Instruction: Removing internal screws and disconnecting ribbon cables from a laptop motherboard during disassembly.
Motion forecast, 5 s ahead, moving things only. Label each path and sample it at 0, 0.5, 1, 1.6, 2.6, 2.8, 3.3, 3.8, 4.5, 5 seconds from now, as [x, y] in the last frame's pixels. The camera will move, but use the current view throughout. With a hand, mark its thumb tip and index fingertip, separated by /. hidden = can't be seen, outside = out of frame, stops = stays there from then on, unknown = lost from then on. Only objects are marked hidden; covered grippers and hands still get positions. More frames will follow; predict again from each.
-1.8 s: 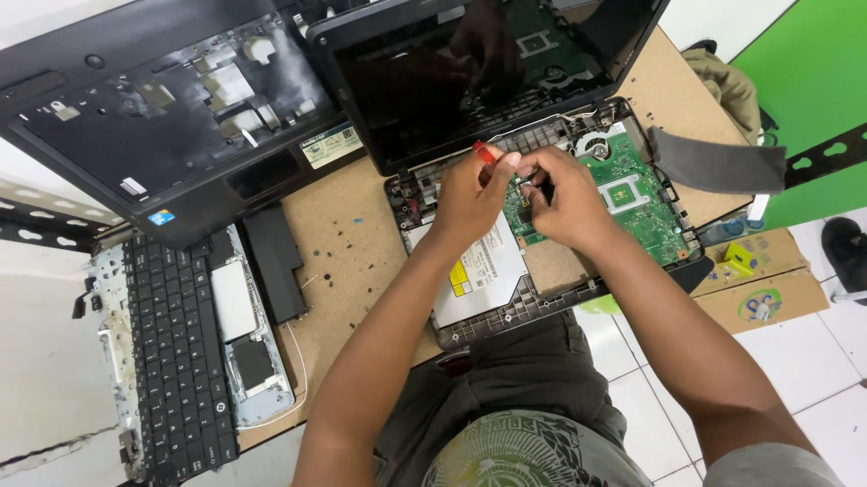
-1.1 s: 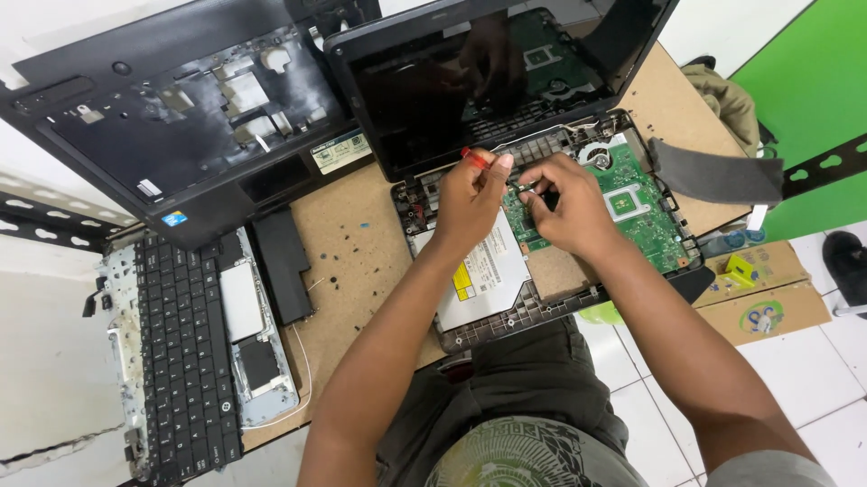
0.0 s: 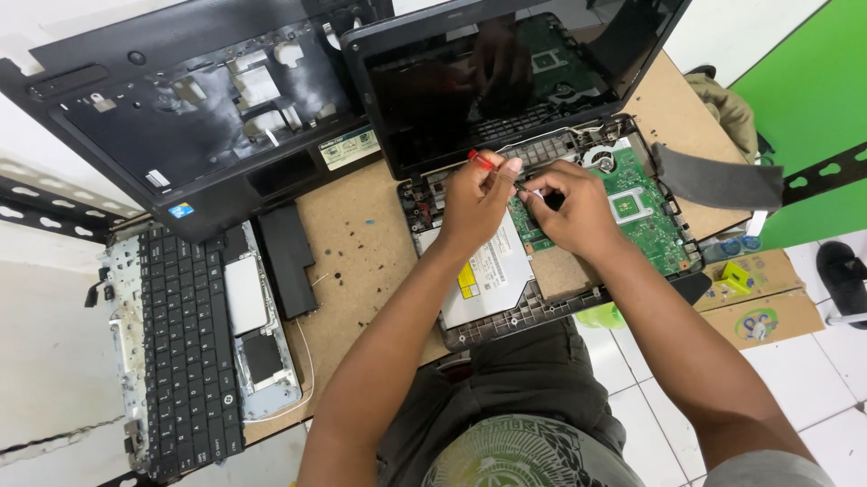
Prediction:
red-handled screwdriver: [492, 168] [493, 169] [492, 168] [492, 168] [508, 169] [512, 170] [521, 169] stops
left hand: [517, 164]/[515, 179] [513, 166]/[515, 179] [513, 167]/[516, 180] [509, 163]/[515, 180] [527, 168]/[525, 185] [531, 171]/[528, 185] [543, 170]/[533, 188] stops
right hand: [526, 194]/[523, 188] [525, 193]/[523, 188] [527, 196]/[523, 189] [537, 208]/[532, 181] [535, 210]/[546, 205] stops

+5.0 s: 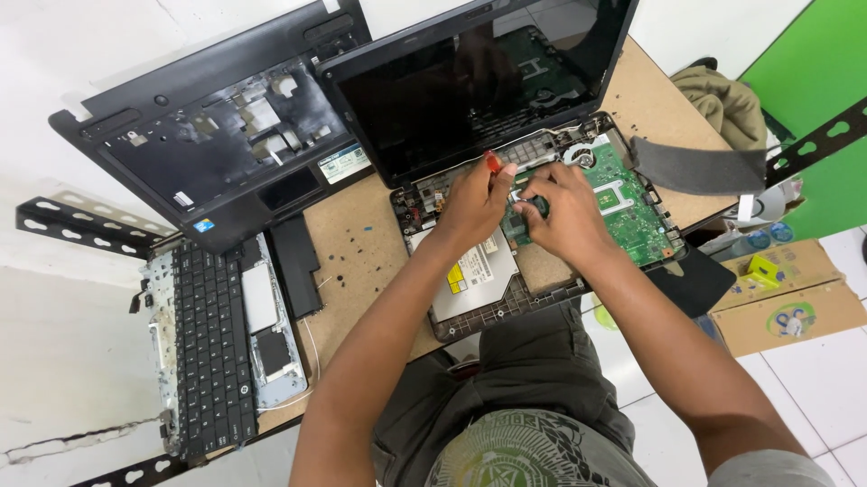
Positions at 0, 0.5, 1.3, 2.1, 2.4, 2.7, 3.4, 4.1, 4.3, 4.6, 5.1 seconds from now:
red-handled screwdriver: [496, 166] [506, 168] [492, 162] [492, 167] [494, 166] [494, 163] [480, 170] [470, 175] [473, 175] [475, 176] [479, 179]
left hand: [513, 166]/[507, 181] [516, 169]/[514, 183] [509, 173]/[518, 171] [508, 174]/[519, 164] [511, 178]/[512, 155] [513, 167]/[515, 151] [498, 166]/[500, 156] [489, 173]/[489, 164] [493, 174]/[494, 167] [492, 175]/[495, 168] [497, 179]/[499, 173]

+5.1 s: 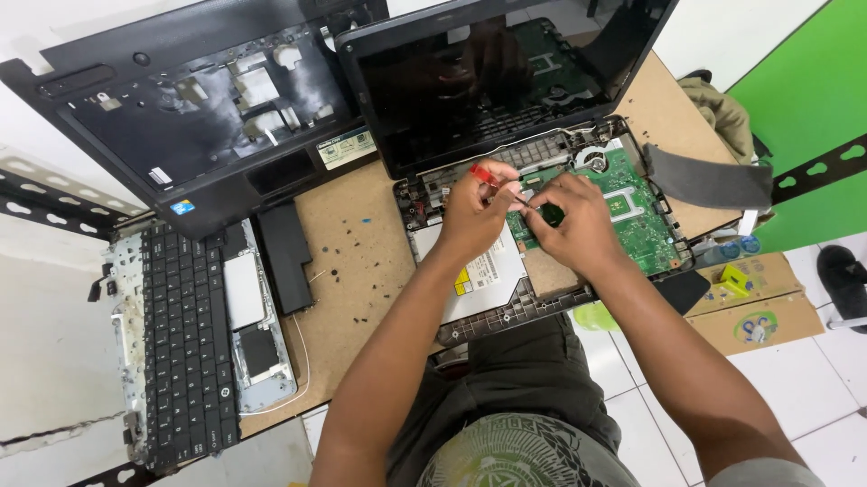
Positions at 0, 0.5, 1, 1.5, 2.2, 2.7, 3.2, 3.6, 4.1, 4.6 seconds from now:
red-handled screwdriver: [494, 181] [489, 180] [487, 176] [493, 175] [568, 125] [543, 140] [540, 153] [546, 150] [539, 157] [542, 157]
left hand: [514, 183]/[515, 176] [510, 178]/[511, 173] [512, 174]/[511, 160] [529, 178]/[520, 161] [533, 234]/[531, 205] [540, 241]/[526, 211] [538, 239]/[525, 210] [551, 239]/[528, 202] [548, 239]/[525, 203] [544, 240]/[526, 203]
right hand: [527, 210]/[531, 209] [522, 213]/[529, 202] [512, 217]/[514, 179] [513, 188]/[504, 158] [551, 148]/[565, 116] [532, 159]/[544, 136] [529, 163]/[541, 148] [534, 160]/[546, 146] [530, 167]/[544, 153] [527, 170]/[538, 155]

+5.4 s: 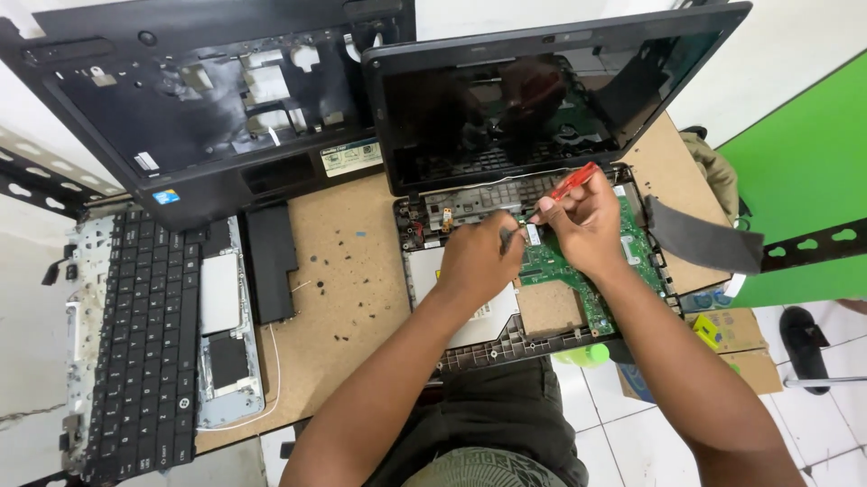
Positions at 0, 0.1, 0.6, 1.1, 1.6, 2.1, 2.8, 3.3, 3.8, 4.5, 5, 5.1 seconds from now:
red-handled screwdriver: [558, 192] [562, 191] [560, 190] [559, 195] [556, 199] [560, 197] [586, 179] [556, 194] [561, 189] stops
left hand: [522, 235]/[517, 236] [519, 233]/[513, 227] [519, 235]/[518, 223] [513, 235]/[519, 231] [513, 238]/[519, 234] [515, 237]/[519, 232] [537, 272]/[529, 238] [541, 277]/[525, 238] [537, 281]/[528, 236] [536, 280]/[531, 235] [552, 298]/[533, 245] [554, 301]/[534, 245]
right hand: [543, 197]/[558, 187] [545, 197]/[560, 185] [540, 200]/[555, 186] [536, 208]/[543, 187] [534, 211]/[533, 190] [538, 209]/[536, 191] [567, 183]/[574, 172] [537, 204]/[541, 191] [544, 196]/[549, 185] stops

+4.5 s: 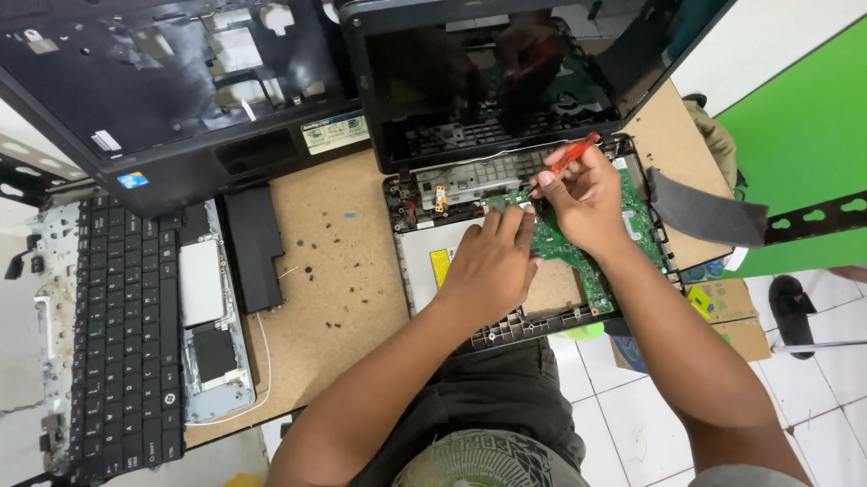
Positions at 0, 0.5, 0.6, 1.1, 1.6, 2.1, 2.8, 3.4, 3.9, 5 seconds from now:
red-handled screwdriver: [561, 164] [563, 163] [562, 163] [576, 154] [576, 154] [578, 153] [575, 156] [551, 166] [541, 175] [529, 176]
left hand: [535, 262]/[530, 215] [552, 280]/[532, 225] [554, 284]/[533, 225] [521, 227]/[512, 198] [527, 225]/[522, 207] [533, 223]/[527, 205] [530, 223]/[517, 208] [515, 232]/[517, 221] [510, 236]/[515, 225] [511, 243]/[516, 224]
right hand: [543, 169]/[548, 159] [544, 168]/[551, 157] [543, 168]/[550, 157] [555, 158]/[563, 148] [554, 157]/[562, 150] [560, 153]/[567, 146] [555, 157]/[561, 149] [531, 175]/[540, 164] [525, 182]/[531, 172] [516, 187]/[530, 179]

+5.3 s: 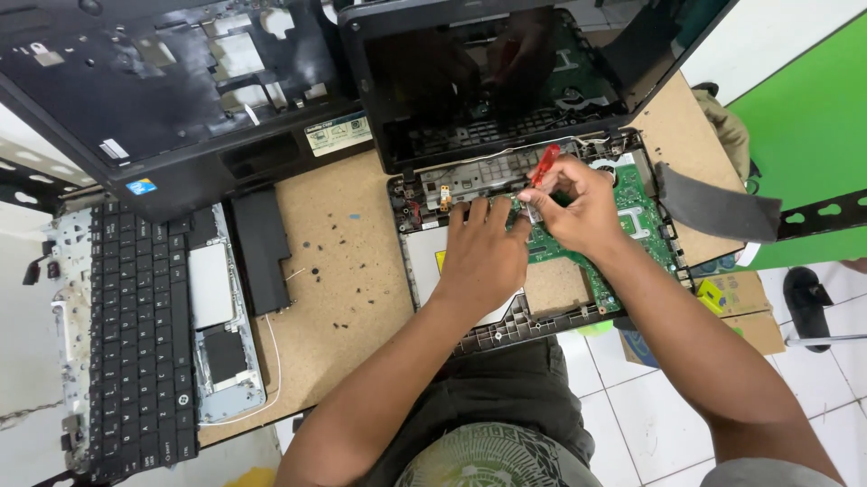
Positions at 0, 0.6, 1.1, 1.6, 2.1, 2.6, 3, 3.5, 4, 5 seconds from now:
red-handled screwdriver: [539, 172] [552, 171] [555, 176] [563, 171] [557, 173] [557, 173] [556, 176] [561, 169] [574, 177] [578, 193]
small black screw: hidden hidden hidden hidden hidden hidden hidden [423, 264] [520, 199] [515, 213]
left hand: [519, 242]/[522, 226] [525, 228]/[518, 206] [514, 223]/[504, 235] [387, 241]/[390, 241] [326, 276]/[328, 289] [328, 325]/[345, 318] [338, 323]/[353, 325] [419, 266]/[423, 275] [510, 210]/[517, 202] [504, 222]/[506, 211]
right hand: [521, 188]/[537, 183] [533, 187]/[548, 169] [527, 193]/[543, 170] [531, 186]/[544, 169] [530, 186]/[546, 179] [529, 185]/[544, 180] [528, 187]/[543, 182] [534, 182]/[550, 175] [534, 180]/[552, 175] [538, 204]/[561, 194]

